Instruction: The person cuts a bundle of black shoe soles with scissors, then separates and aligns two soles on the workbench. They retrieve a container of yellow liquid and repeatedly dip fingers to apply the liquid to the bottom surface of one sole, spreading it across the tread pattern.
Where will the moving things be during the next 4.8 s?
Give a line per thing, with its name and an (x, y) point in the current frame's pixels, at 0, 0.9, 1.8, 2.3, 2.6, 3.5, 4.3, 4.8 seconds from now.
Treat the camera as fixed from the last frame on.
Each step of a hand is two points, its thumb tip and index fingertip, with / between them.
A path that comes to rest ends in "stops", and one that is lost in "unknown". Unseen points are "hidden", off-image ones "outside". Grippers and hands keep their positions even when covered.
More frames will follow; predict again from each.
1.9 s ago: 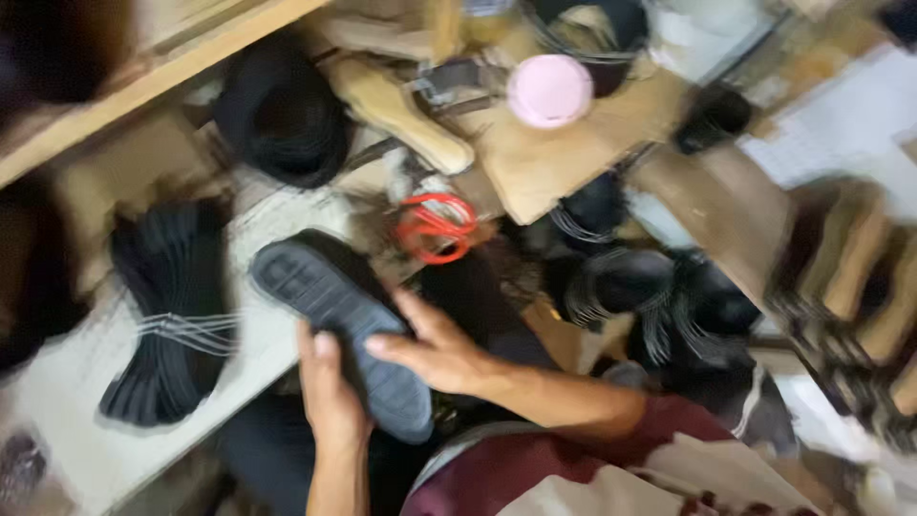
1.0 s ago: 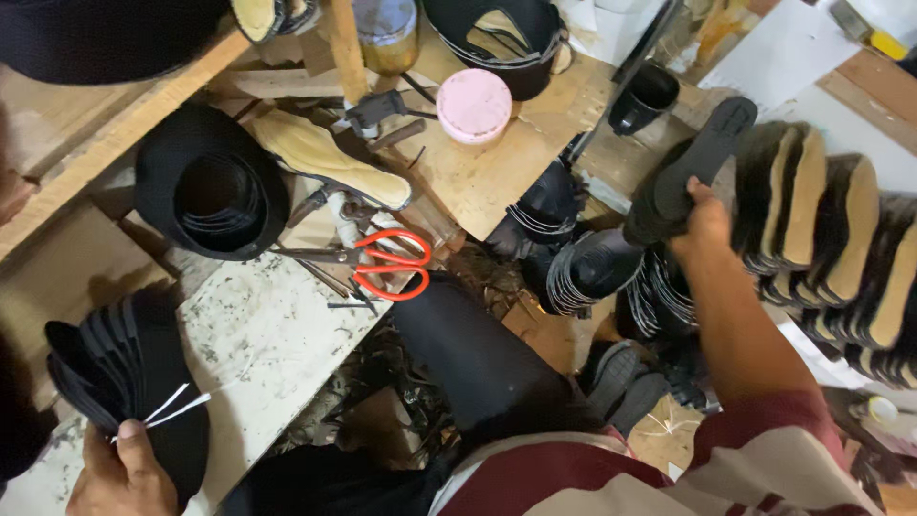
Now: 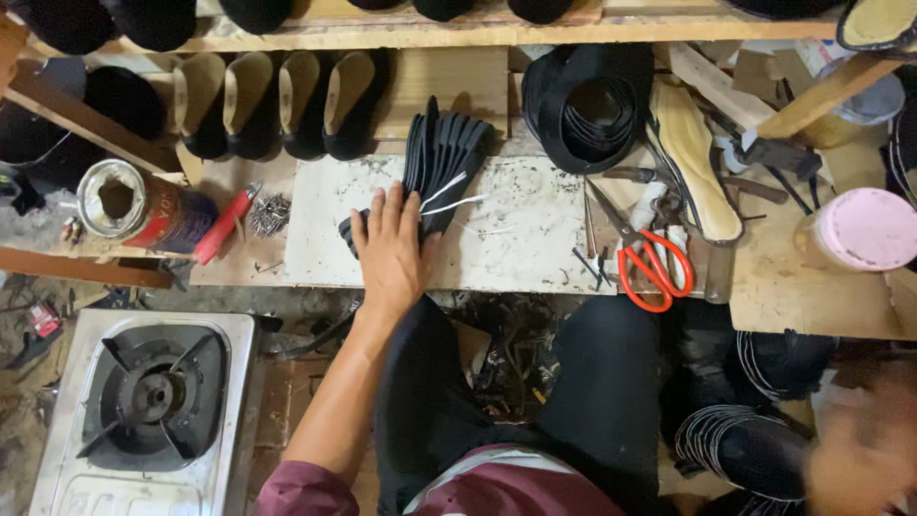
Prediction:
stack of black soles: (872, 477) (505, 400) (501, 205) (503, 178) (511, 179) (457, 181) (442, 178) (434, 181)
bundle of black soles: (430, 186) (382, 177) (382, 177) (398, 159) (411, 152) (391, 171) (361, 178) (358, 173)
left hand: (435, 237)/(412, 192) (462, 370)/(471, 324) (341, 382)/(327, 337) (403, 231)/(383, 200) (423, 210)/(401, 199) (389, 193)/(385, 180) (362, 248)/(341, 218) (374, 238)/(344, 202)
right hand: (838, 391)/(867, 385) (497, 368)/(493, 321) (507, 182)/(502, 167) (506, 179)/(542, 139) (513, 189)/(535, 160) (474, 202)/(484, 169) (465, 212)/(465, 190) (458, 218)/(457, 196)

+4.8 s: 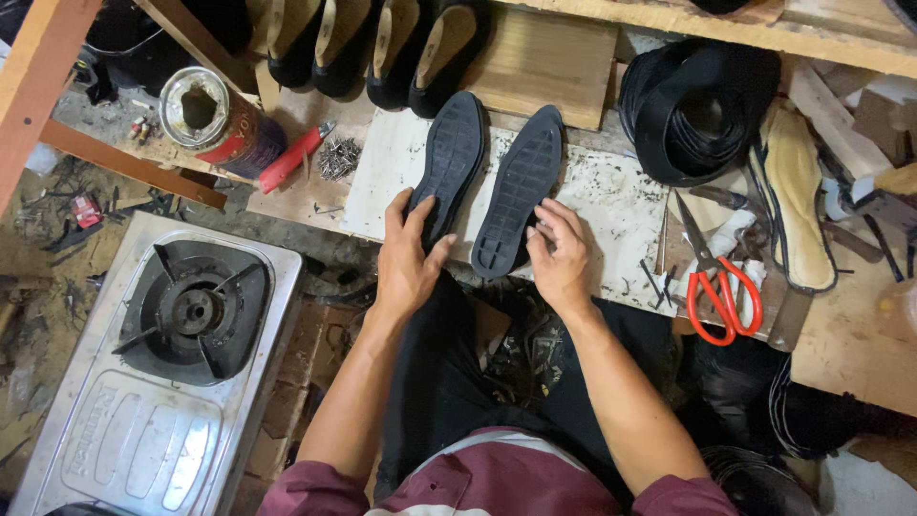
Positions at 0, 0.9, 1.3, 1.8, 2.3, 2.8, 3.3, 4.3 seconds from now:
stack of black soles: (519, 191) (507, 194) (511, 202) (515, 216) (525, 190) stops
bundle of black soles: (447, 169) (452, 189) stops
orange-handled scissors: (709, 272) (709, 272) (709, 272) (709, 272) (728, 302) (859, 356) outside outside
stack of tan insoles: (795, 198) (795, 198) (795, 198) (795, 198) (795, 198) (795, 198) (815, 210) (838, 184)
left hand: (450, 238)/(426, 196) (514, 282)/(485, 227) (504, 286)/(490, 252) (501, 306)/(497, 258) (524, 279)/(525, 237) (528, 272)/(529, 231) (531, 265)/(533, 224) (535, 264)/(540, 222)
right hand: (533, 231)/(536, 209) (538, 229)/(536, 202) (543, 239)/(538, 225) (511, 267)/(514, 236) (681, 333)/(719, 307) (807, 359)/(840, 359) (781, 286)/(830, 262) (802, 265)/(842, 212)

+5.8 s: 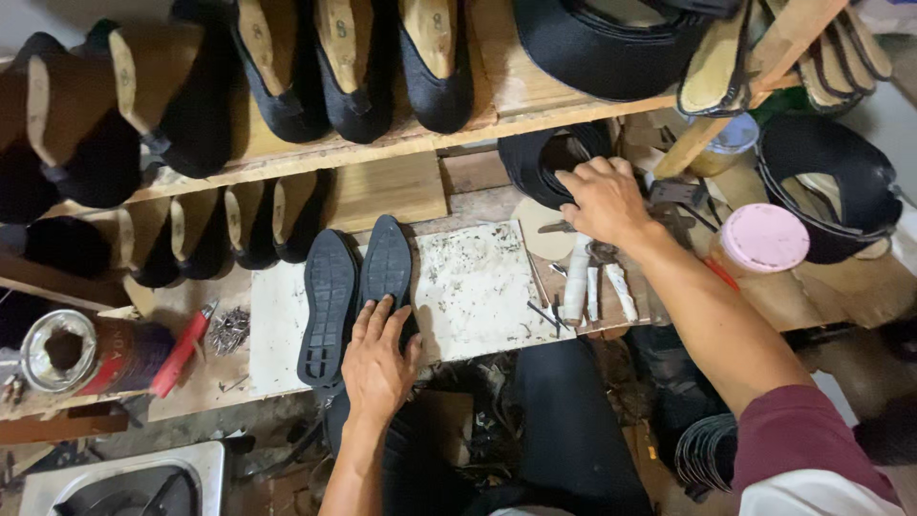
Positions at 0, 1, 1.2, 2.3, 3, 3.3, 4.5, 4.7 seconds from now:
nested stack of black shoe uppers: (552, 165) (532, 170) (533, 166) (545, 164) stops
clear plastic glue tub: (751, 249) (751, 249) (751, 249) (752, 249) (487, 309) (473, 303) (481, 296) (485, 293)
pink round lid: (765, 236) (765, 236) (765, 236) (759, 233) (488, 303) (478, 294) (715, 278) (732, 278)
left hand: (414, 340)/(404, 306) (411, 337)/(401, 306) (410, 336)/(399, 305) (415, 347)/(403, 311) (487, 365)/(434, 300) (490, 334)/(437, 274) (484, 333)/(432, 286) (486, 331)/(434, 285)
right hand: (566, 207)/(557, 170) (552, 224)/(536, 169) (562, 211)/(543, 164) (721, 255)/(747, 215) (472, 329)/(470, 278) (461, 325)/(460, 271) (677, 286)/(710, 245) (691, 235)/(719, 192)

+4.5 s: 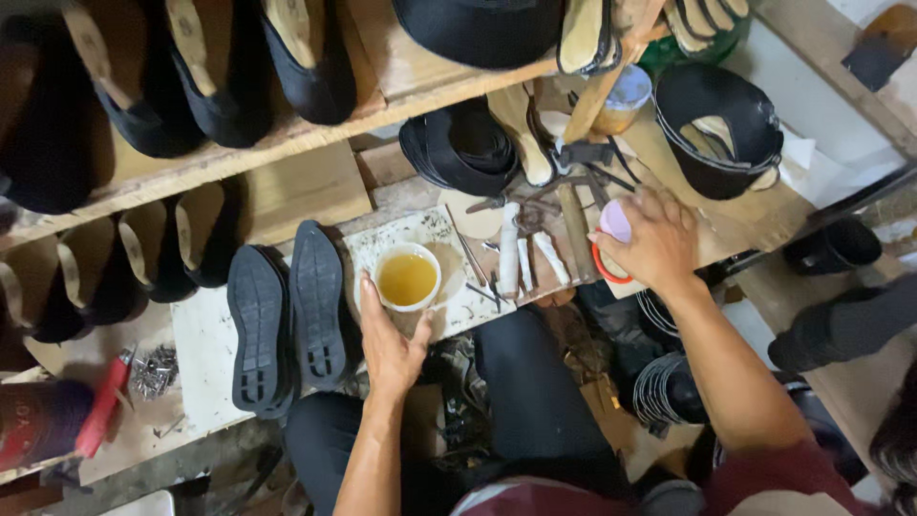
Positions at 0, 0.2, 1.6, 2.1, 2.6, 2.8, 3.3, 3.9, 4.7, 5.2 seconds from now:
clear plastic glue tub: (407, 278) (409, 276) (383, 268) stops
single black shoe upper: hidden hidden (380, 193) (326, 210) (371, 247) (417, 230) outside hidden hidden hidden
stack of black shoe uppers: (480, 22) (480, 22) (480, 22) (480, 22) (480, 22) (480, 22) (480, 22) outside (467, 287) (463, 297)
left hand: (426, 315)/(363, 278) (427, 313)/(364, 277) (338, 261)/(341, 198) (254, 245)/(292, 181) (286, 280)/(335, 231) (305, 297)/(337, 233) (362, 318)/(385, 276) (356, 323)/(376, 284) (408, 313)/(440, 267) (403, 311)/(441, 290)
right hand: (597, 238)/(620, 195) (593, 186)/(610, 142) (530, 211)/(498, 176) (455, 256)/(442, 242) (506, 288)/(493, 268) (554, 284)/(541, 262) (608, 37)/(606, 8) outside (505, 368)/(498, 339) (502, 380)/(494, 345)

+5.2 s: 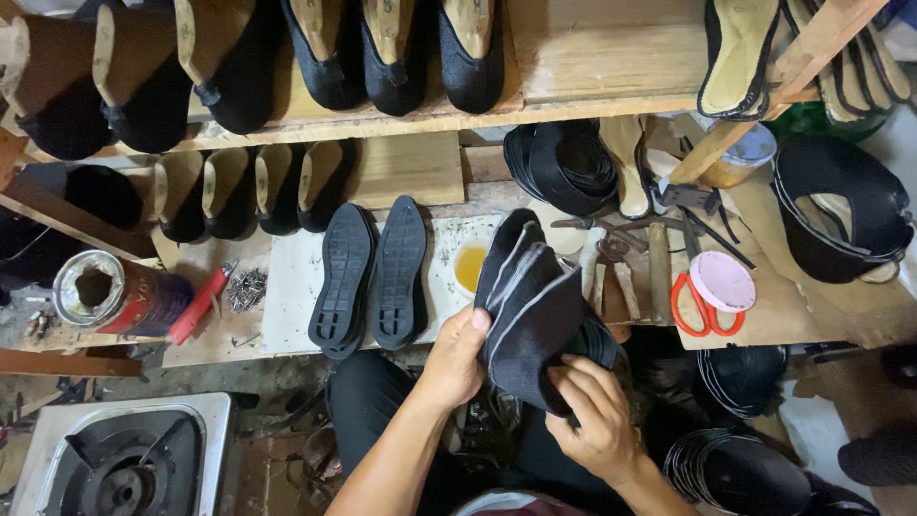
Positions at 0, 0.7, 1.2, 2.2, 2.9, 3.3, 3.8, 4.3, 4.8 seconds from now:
stack of black shoe uppers: (537, 315) (531, 297) (541, 281) (533, 275) (520, 284) (530, 286) (641, 52) (630, 7) (615, 40)
left hand: (481, 311)/(517, 302) (458, 311)/(500, 280) (459, 272)/(471, 238) (445, 274)/(448, 255) (428, 267)/(433, 249) (425, 268)/(428, 247) (437, 307)/(436, 288) stops
right hand: (551, 405)/(555, 369) (570, 393)/(576, 365) (644, 352)/(604, 338) (638, 351)/(599, 325) (631, 357)/(591, 331) (641, 371)/(598, 339) (655, 121)/(687, 86) (610, 93)/(660, 13) (724, 118)/(742, 73)

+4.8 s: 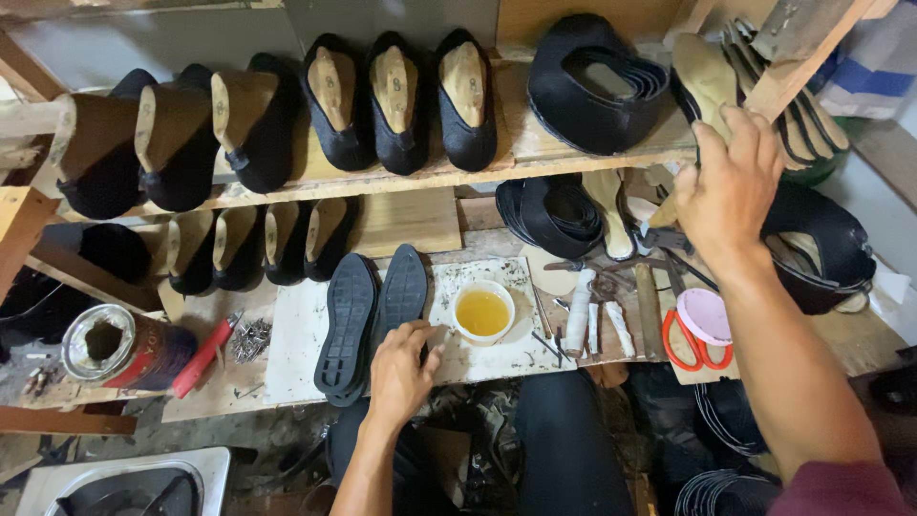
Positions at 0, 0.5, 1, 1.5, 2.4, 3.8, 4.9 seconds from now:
single black sole: hidden (393, 303) (394, 305) (403, 389) (419, 388) (439, 388) (423, 378)
left hand: (439, 350)/(433, 330) (413, 363)/(397, 336) (428, 380)/(410, 354) (389, 384)/(396, 370) (417, 383)/(420, 362) (432, 377)/(437, 348) (425, 409)/(423, 362)
right hand: (687, 171)/(698, 135) (542, 361)/(539, 340) (467, 343)/(467, 309) (448, 405)/(436, 370) (475, 352)/(477, 308) (477, 372)/(457, 372) (486, 341)/(495, 336)

